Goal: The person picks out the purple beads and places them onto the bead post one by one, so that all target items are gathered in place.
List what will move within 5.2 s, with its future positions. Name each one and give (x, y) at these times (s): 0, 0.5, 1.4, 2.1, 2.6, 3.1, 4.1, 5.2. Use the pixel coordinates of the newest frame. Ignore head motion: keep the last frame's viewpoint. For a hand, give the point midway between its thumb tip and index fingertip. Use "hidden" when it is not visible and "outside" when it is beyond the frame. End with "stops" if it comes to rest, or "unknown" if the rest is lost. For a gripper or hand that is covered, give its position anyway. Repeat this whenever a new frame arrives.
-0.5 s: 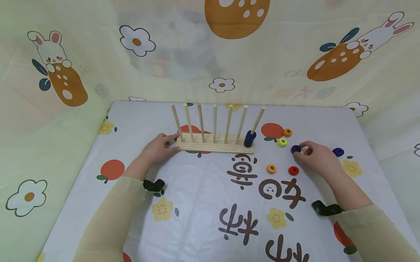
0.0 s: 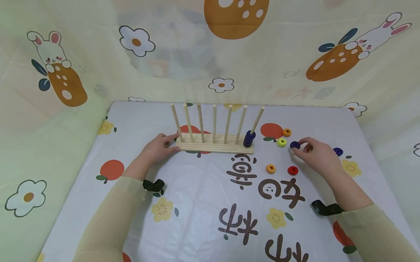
purple bead: (295, 146) (293, 142) (285, 131) (280, 120) (276, 113) (271, 107) (264, 107) (259, 115)
right hand: (299, 147) (297, 144) (290, 132) (286, 122) (282, 115) (277, 109) (269, 109) (268, 110)

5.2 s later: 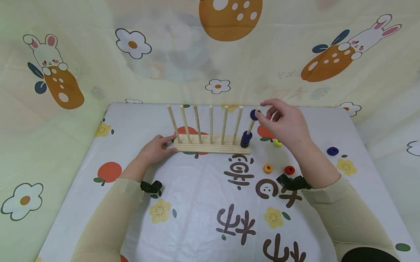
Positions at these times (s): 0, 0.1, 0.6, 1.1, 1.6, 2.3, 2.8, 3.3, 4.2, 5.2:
purple bead: (255, 115) (249, 132) stops
right hand: (263, 110) (263, 110) (263, 110) (268, 112) (278, 116) (299, 130) (311, 144) (320, 153) (322, 159) (321, 155)

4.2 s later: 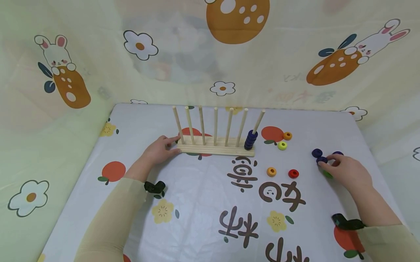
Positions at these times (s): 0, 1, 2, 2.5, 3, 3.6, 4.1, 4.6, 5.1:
purple bead: (322, 161) (321, 157) (306, 145) (294, 137) (286, 130) (278, 122) (276, 115) (271, 111) (267, 110)
right hand: (327, 163) (325, 159) (310, 146) (297, 138) (290, 131) (283, 123) (282, 116) (277, 112) (273, 111)

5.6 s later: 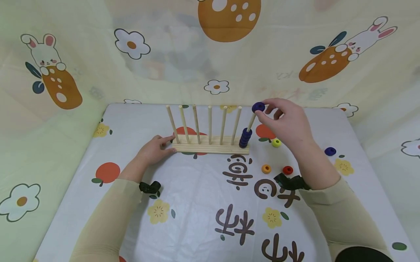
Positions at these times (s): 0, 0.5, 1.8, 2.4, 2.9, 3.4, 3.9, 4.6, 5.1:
purple bead: (259, 108) (257, 109) (249, 128) stops
right hand: (264, 108) (262, 110) (262, 109) (266, 110) (273, 112) (282, 118) (298, 130) (312, 141) (315, 147)

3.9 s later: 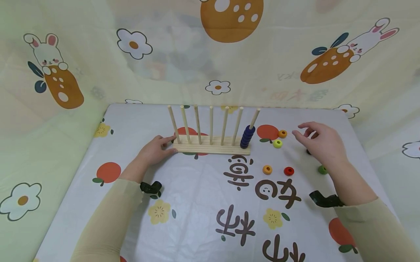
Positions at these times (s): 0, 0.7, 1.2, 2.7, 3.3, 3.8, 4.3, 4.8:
purple bead: (309, 151) (309, 151) (309, 151) (312, 151) (310, 146) (305, 142) (302, 138) (293, 135)
right hand: (299, 130) (313, 142) (316, 148) (316, 152) (314, 149) (310, 144) (306, 140) (297, 136)

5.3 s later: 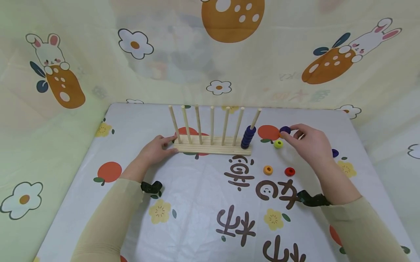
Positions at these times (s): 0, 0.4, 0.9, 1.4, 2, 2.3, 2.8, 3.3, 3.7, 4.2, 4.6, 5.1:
purple bead: (285, 131) (280, 127) (277, 122) (273, 117) (270, 110) (267, 108) (263, 108) (260, 109) (260, 111) (259, 112) (252, 125) (252, 125)
right hand: (290, 132) (285, 128) (282, 123) (279, 119) (275, 111) (273, 110) (269, 110) (264, 110) (264, 111) (264, 111) (264, 110) (269, 111)

